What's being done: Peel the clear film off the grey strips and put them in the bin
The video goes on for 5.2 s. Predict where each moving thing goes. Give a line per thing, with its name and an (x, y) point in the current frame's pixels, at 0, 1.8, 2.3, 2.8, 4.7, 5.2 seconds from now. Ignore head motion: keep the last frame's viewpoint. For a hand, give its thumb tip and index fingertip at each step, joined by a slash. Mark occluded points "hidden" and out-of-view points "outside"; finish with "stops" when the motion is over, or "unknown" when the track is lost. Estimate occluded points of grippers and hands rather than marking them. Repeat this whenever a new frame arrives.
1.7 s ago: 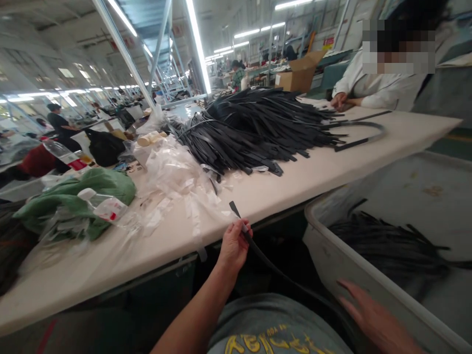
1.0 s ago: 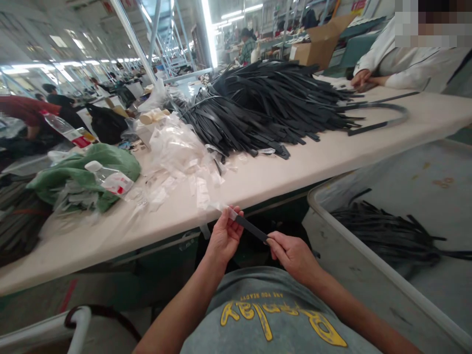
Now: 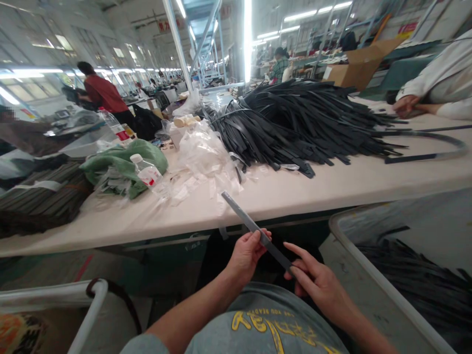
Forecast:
dark grey strip: (271, 249) (281, 256) (289, 262) (259, 240) hidden outside
clear film sleeve: (240, 214) (258, 225) (272, 239) (263, 246) hidden outside
left hand: (261, 232)/(266, 233) (306, 289)/(311, 291) (282, 238)/(291, 238) (233, 186)/(236, 186) (234, 193)/(239, 191) unknown

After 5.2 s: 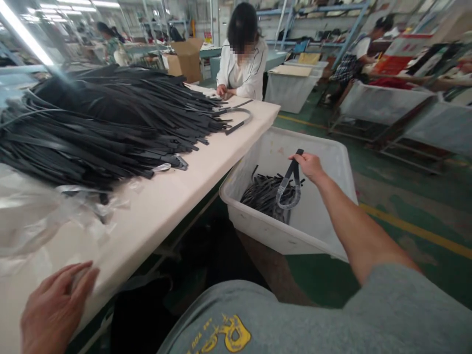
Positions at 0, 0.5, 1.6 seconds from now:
right hand: (294, 154)/(291, 157) (263, 177)/(259, 170) (61, 265)/(17, 298)

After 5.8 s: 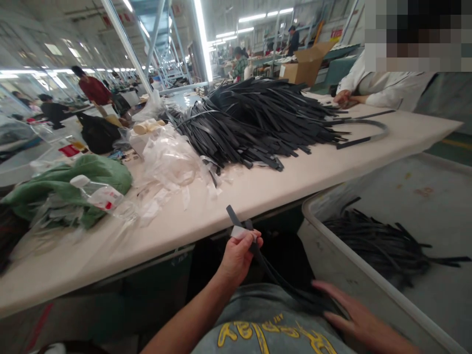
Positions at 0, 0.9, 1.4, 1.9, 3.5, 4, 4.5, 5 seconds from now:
dark grey strip: (277, 277) (250, 264) (248, 266) (249, 265) (251, 264) (252, 257) (253, 250) (254, 244)
clear film sleeve: (239, 233) (210, 241) (211, 243) (214, 244) (220, 244) (226, 243) (232, 241) (238, 239)
left hand: (253, 233)/(255, 234) (213, 239)/(216, 239) (214, 241)/(218, 241) (215, 242)/(218, 242) (224, 247)/(227, 246) unknown
right hand: (313, 310)/(301, 279) (268, 278)/(264, 280) (267, 281)/(263, 282) (267, 279)/(266, 286) (268, 277)/(277, 296) unknown

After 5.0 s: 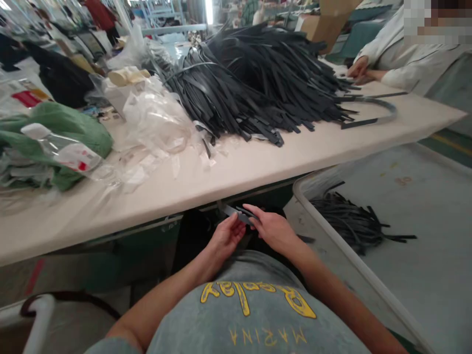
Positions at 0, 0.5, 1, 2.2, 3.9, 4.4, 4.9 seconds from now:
dark grey strip: (246, 215) (242, 218) (242, 230) (312, 312) hidden hidden hidden
clear film sleeve: (230, 210) (224, 212) (230, 222) (288, 292) hidden hidden hidden
left hand: (236, 214)/(238, 215) (228, 212)/(230, 213) (226, 216)/(230, 217) (293, 227)/(295, 234) (181, 221)/(195, 217) (179, 190)/(192, 193) (203, 173)/(205, 176)
right hand: (255, 219)/(247, 208) (252, 221)/(244, 212) (264, 211)/(254, 205) (347, 225)/(324, 216) unknown

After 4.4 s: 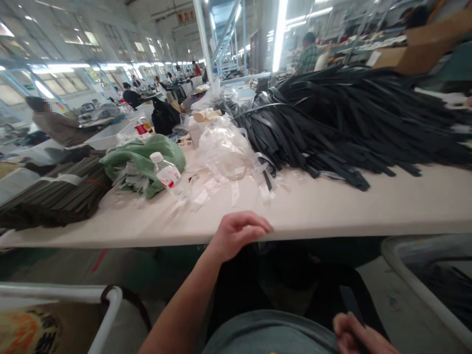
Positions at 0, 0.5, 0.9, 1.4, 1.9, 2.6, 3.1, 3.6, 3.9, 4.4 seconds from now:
dark grey strip: hidden (362, 315) (315, 253) (304, 239) (333, 265) (346, 262) (354, 267) (329, 273) (320, 280) (340, 314)
clear film sleeve: hidden hidden (280, 241) (295, 255) (294, 233) (309, 236) (301, 230) (307, 228) (293, 232) (278, 249)
left hand: (261, 233)/(268, 235) (264, 207)/(266, 211) (276, 251)/(282, 253) (281, 263)/(281, 258) (308, 252)/(299, 255) (325, 254)/(324, 252) (322, 253)/(315, 253) (325, 250)/(317, 251) (304, 248)/(298, 249) (305, 275)/(303, 273)

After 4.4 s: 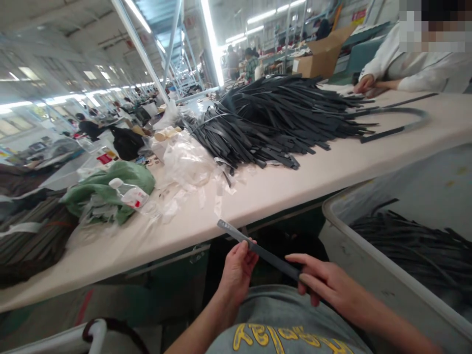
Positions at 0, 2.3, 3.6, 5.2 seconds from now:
dark grey strip: (277, 262) (327, 281) (287, 275) hidden
clear film sleeve: (232, 230) (290, 253) (289, 302) hidden
left hand: (251, 242)/(254, 243) (328, 282)/(329, 283) (281, 244)/(287, 244) (208, 208)/(210, 209)
right hand: (289, 272)/(278, 259) outside/(404, 340) (326, 200)/(308, 200) unknown

